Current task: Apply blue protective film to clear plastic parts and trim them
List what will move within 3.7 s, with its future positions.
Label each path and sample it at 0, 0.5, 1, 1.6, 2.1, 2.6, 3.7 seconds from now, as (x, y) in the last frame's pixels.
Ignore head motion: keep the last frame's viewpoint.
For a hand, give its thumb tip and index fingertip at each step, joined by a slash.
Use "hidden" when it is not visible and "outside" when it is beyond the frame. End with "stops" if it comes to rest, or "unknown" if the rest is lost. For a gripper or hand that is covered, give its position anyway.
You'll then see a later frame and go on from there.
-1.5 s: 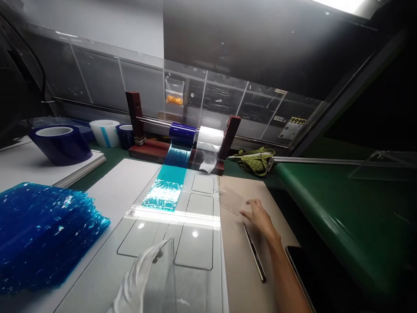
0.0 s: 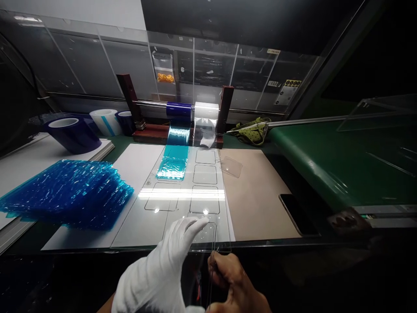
clear plastic panel: (203, 259) (195, 237) (195, 230) (203, 197) stops
clear plastic panel: (232, 167) (232, 167) (232, 167) (232, 167) (228, 166) (232, 164) (209, 220)
slim craft knife: (214, 259) (263, 215) (257, 205) stops
left hand: outside/(209, 221) (203, 266)/(190, 205) (169, 207)/(214, 212) (108, 222)/(158, 205) (115, 223)/(158, 206) (155, 210)/(170, 195) unknown
right hand: outside/(206, 283) (245, 207)/(248, 209) (195, 260)/(197, 198) (208, 206)/(206, 175) (218, 171)/(224, 156) (225, 151)/(223, 156) (218, 210)/(217, 223)

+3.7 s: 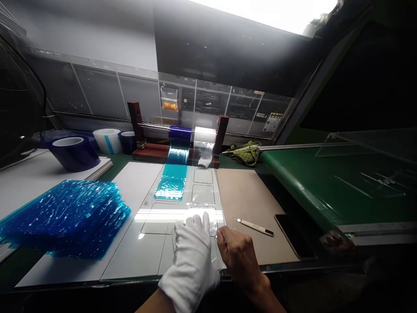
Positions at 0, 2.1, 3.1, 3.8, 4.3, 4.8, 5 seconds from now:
clear plastic panel: (210, 243) hidden (205, 289) (200, 275) outside outside outside
slim craft knife: (255, 227) (249, 240) (218, 282) (263, 261) (260, 230) stops
red air blow gun: hidden hidden hidden hidden outside (199, 312) outside
right hand: (221, 232)/(219, 246) (242, 228)/(235, 235) outside/(219, 302) (234, 269)/(246, 254) outside outside outside

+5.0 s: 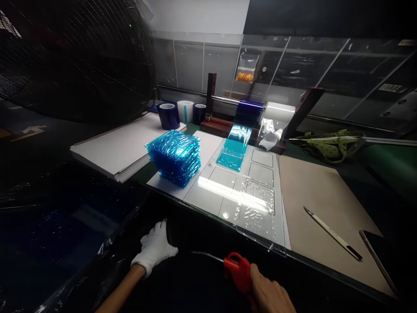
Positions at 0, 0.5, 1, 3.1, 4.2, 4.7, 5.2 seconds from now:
clear plastic panel: (171, 235) (186, 230) (234, 216) hidden (254, 221) stops
slim craft knife: (332, 233) (332, 233) (332, 233) (332, 233) (332, 233) (327, 226) (279, 209)
red air blow gun: (237, 270) (229, 259) hidden hidden hidden hidden hidden
blue film roll with trailing strip: (237, 142) (237, 142) (237, 142) hidden (230, 164) (236, 157) (236, 157)
left hand: (174, 249)/(166, 222) (191, 245)/(176, 204) (244, 203)/(219, 173) unknown
right hand: (264, 293)/(246, 267) (236, 281)/(234, 266) (229, 237)/(252, 202) (298, 176)/(298, 175) (221, 226)/(218, 244) (309, 213)/(310, 214) (267, 200)/(262, 201)

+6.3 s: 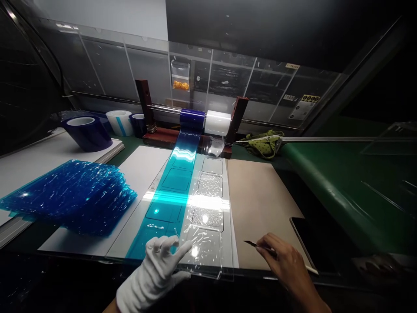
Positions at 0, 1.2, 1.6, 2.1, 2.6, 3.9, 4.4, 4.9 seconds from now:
clear plastic panel: (203, 248) (156, 244) stops
slim craft knife: (270, 250) hidden (248, 211) (209, 185) (261, 204) (250, 233) (213, 226) (175, 219)
left hand: (183, 266)/(188, 242) (166, 189)/(163, 186) (182, 185)/(184, 182) unknown

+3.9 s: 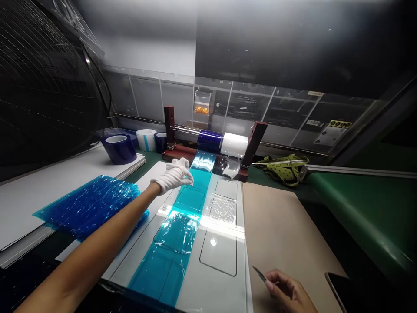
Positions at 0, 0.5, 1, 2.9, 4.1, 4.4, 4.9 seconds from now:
clear plastic panel: (177, 233) (177, 233) (177, 233) (177, 233) (177, 233) (178, 233) (170, 237)
slim craft knife: (272, 290) (230, 269) (194, 251) (224, 233) (219, 247) (208, 249) (214, 231)

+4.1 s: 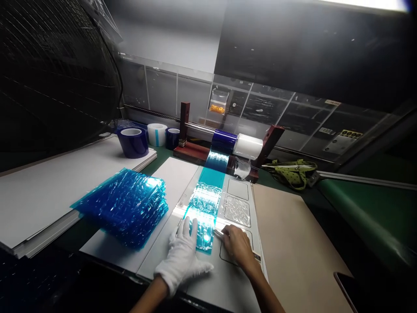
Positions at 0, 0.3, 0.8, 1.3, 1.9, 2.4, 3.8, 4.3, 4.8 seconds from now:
clear plastic panel: (200, 230) (199, 230) (194, 234) (194, 234) (192, 280) (125, 196) hidden hidden hidden
slim craft knife: (237, 245) (229, 248) (232, 231) (241, 241) (266, 267) (263, 262) (311, 263) stops
wrinkled clear film piece: (237, 210) (237, 210) (237, 210) (237, 210) (237, 210) (237, 210) (236, 245) (236, 268) hidden
left hand: (207, 264)/(194, 217) (189, 242)/(192, 218) (186, 257)/(165, 231) (184, 266)/(168, 243) (176, 237)/(176, 230) (123, 170)/(108, 153) (231, 247)/(256, 243) unknown
right hand: (227, 235)/(223, 238) (217, 237)/(216, 245) (218, 225)/(221, 225) unknown

